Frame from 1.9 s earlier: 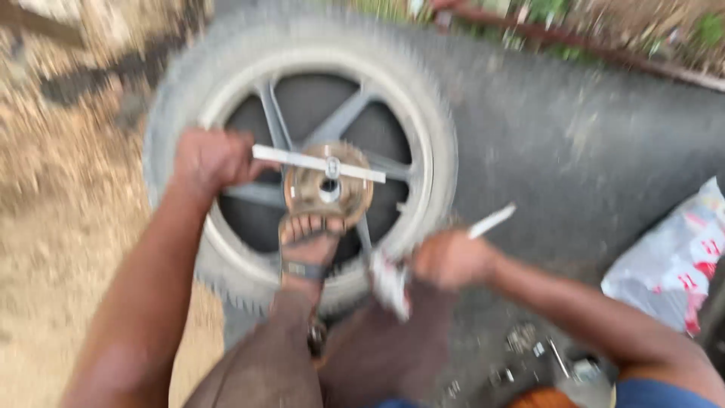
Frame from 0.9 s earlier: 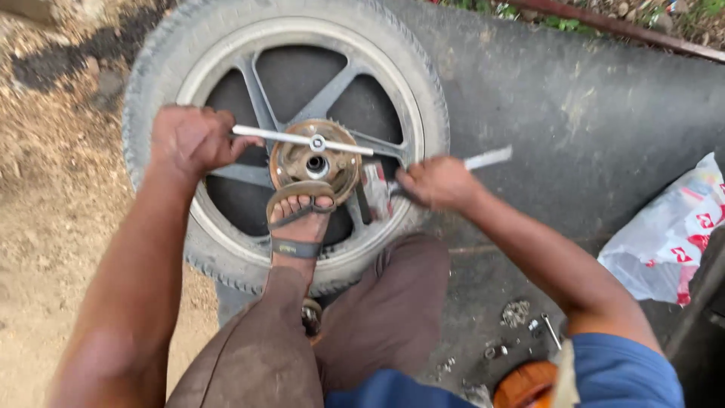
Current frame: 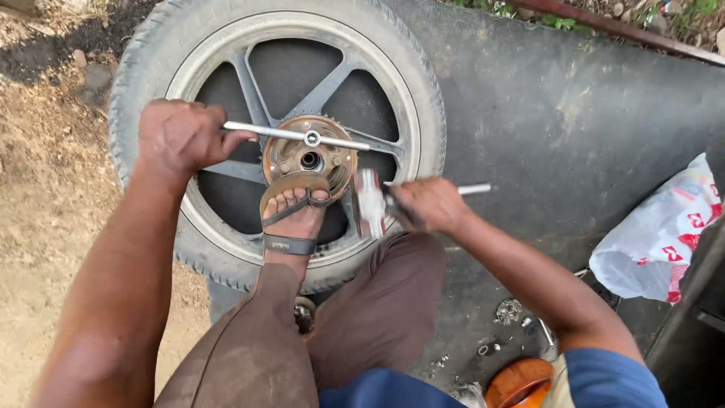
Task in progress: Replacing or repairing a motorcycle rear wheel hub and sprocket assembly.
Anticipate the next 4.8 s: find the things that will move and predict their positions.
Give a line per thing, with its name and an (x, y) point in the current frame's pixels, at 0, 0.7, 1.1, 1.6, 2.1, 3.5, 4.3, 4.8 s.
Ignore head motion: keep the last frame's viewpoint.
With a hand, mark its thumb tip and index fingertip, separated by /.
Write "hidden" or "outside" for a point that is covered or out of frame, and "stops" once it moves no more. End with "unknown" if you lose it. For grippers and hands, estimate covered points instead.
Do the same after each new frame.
steel sliding T-handle wrench: (272, 131) (113, 117) (250, 146) (263, 147) (261, 133) (257, 169) (231, 130) (218, 117)
metal-handled hammer: (413, 198) (432, 221) (509, 203) (465, 251) (468, 242) stops
left hand: (254, 137)/(208, 134) (57, 202)/(52, 230) (224, 180)/(175, 197) (250, 157)/(196, 141) (252, 133)/(217, 108) (235, 168)/(193, 159) (223, 129)/(202, 115) (250, 146)/(231, 96)
right hand: (391, 209)/(400, 196) (407, 220)/(416, 199) (496, 193)/(506, 197) (458, 250)/(465, 255) (338, 192)/(348, 168) (391, 147)/(366, 154) (433, 234)/(432, 233) (406, 211)/(416, 208)

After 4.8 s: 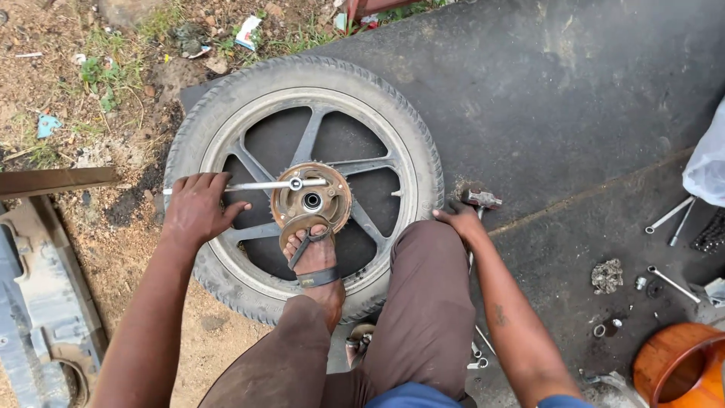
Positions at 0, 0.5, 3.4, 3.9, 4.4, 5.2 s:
steel sliding T-handle wrench: (246, 187) (238, 218) hidden outside stops
long steel socket extension bar: hidden hidden (652, 173) (646, 189) (624, 209) hidden
small whitish rag wad: hidden hidden (582, 255) (582, 200) (592, 233) outside
left hand: (248, 206)/(224, 175) (263, 223)/(251, 199) unknown
right hand: (437, 210)/(453, 202) (407, 206)/(431, 205) (586, 234)/(585, 230) (590, 179)/(591, 182) (615, 214)/(604, 214) outside

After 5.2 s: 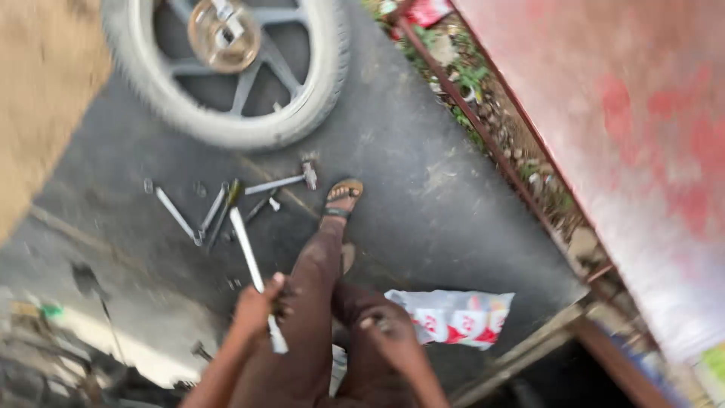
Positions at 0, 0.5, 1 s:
long steel socket extension bar: (256, 278) outside (314, 314)
small whitish rag wad: (383, 326) (372, 284) (361, 245)
left hand: (280, 278)/(290, 288) (337, 318)/(328, 331) (326, 331)/(335, 338)

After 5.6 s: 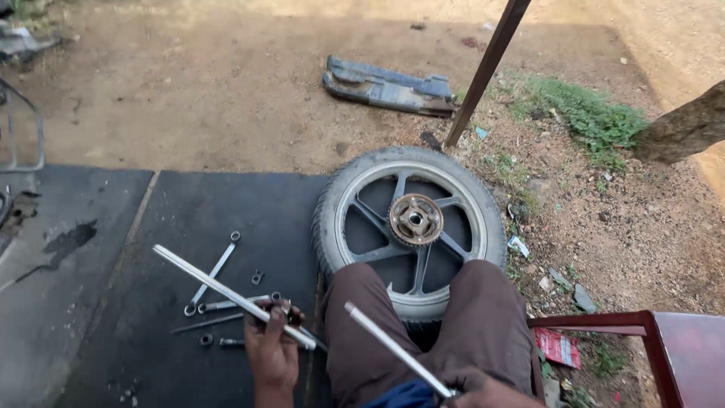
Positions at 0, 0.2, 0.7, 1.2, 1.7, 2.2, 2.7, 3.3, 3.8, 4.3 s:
steel sliding T-handle wrench: (232, 296) (224, 293) (345, 284) (358, 278) (362, 292) (364, 294) (352, 304) (269, 326) (257, 329) (263, 328)
long steel socket extension bar: (399, 351) (464, 312) (475, 318) (465, 337) (433, 366) (440, 363) (420, 343) (377, 320) (375, 315) (379, 324)
small chrome socket: hidden hidden (413, 320) (400, 325) (494, 365) (484, 346) (474, 325) (459, 275) (428, 267) (442, 280)
left hand: (278, 308)/(270, 300) (267, 304)/(279, 305) (361, 308)/(370, 319) (383, 322)/(375, 322) (391, 336)/(373, 338) (363, 324)/(376, 332) (366, 337)/(367, 344) (316, 353)/(299, 353) stops
right hand: (451, 404)/(444, 397) (456, 381)/(452, 368) (411, 320)/(408, 325) (396, 353)/(388, 340) (490, 390)/(467, 374) (502, 389)/(484, 364) (460, 342)/(449, 326) (455, 284)/(453, 261) (428, 278)/(417, 261) (479, 194)/(464, 208)

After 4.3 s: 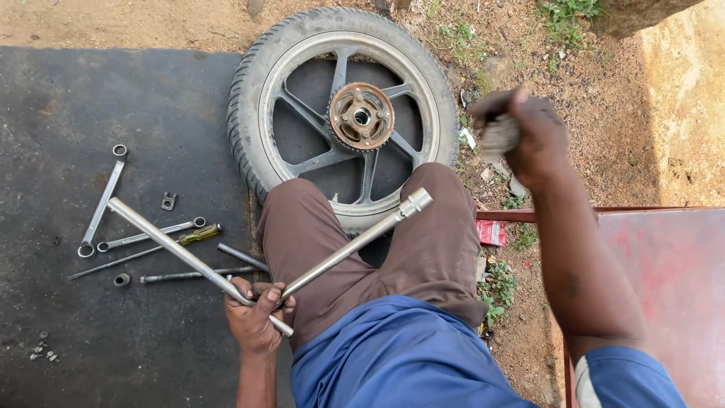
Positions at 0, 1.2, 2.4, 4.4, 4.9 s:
steel sliding T-handle wrench: (199, 266) (420, 62) (414, 21) hidden (393, 21)
long steel socket extension bar: (343, 250) (361, 82) (366, 41) hidden (372, 59)
small chrome socket: (417, 202) (348, 113) (348, 87) hidden (351, 95)
small whitish rag wad: (496, 136) hidden hidden (497, 135) (430, 178)
left hand: (274, 289)/(254, 291) (389, 62)/(407, 55) (374, 35)/outside unknown
right hand: (494, 108)/(466, 122) (434, 83)/(448, 69) (429, 38)/(441, 16) (486, 146)/(504, 113) (422, 169)/(427, 150)

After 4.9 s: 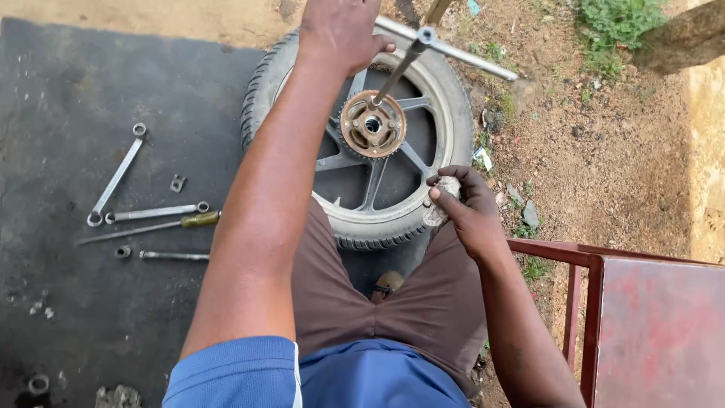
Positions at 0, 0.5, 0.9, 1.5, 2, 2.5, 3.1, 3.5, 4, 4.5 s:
steel sliding T-handle wrench: (421, 39) (437, 33) (437, 33) (437, 33) (437, 33) (437, 33) (411, 37) (407, 39) (409, 48) (386, 54)
metal-handled hammer: (244, 246) (244, 246) (244, 246) (239, 262) (223, 298) (445, 283) (483, 276) (483, 136) (451, 54) (456, 28)
long steel socket extension bar: (398, 73) (407, 66) (407, 66) (407, 66) (407, 66) (407, 66) (396, 68) (390, 71) (394, 74) (377, 78)
small chrome socket: (375, 103) (372, 102) (370, 101) (370, 101) (370, 101) (370, 101) (374, 97) (369, 101) (376, 102) (361, 109)
small whitish rag wad: (442, 199) (498, 5) (309, 243) (290, 215) hidden hidden hidden hidden hidden hidden
left hand: (395, 39)/(373, 2) (414, 108)/(389, 55) (207, 267)/(207, 264) (258, 272)/(253, 278) (228, 300)/(218, 287) (408, 133)/(418, 103) (370, 35)/(353, 28) (368, 41)/(347, 32) (372, 46)/(337, 37) (377, 60)/(349, 49)
right hand: (433, 191)/(441, 172) (472, 17)/outside (313, 257)/(306, 221) (370, 231)/(367, 220) (320, 335)/(305, 293) (455, 305)/(457, 293) (488, 273)/(474, 263) (492, 152)/(499, 118) (448, 58)/(461, 34) (473, 30)/(481, 0)

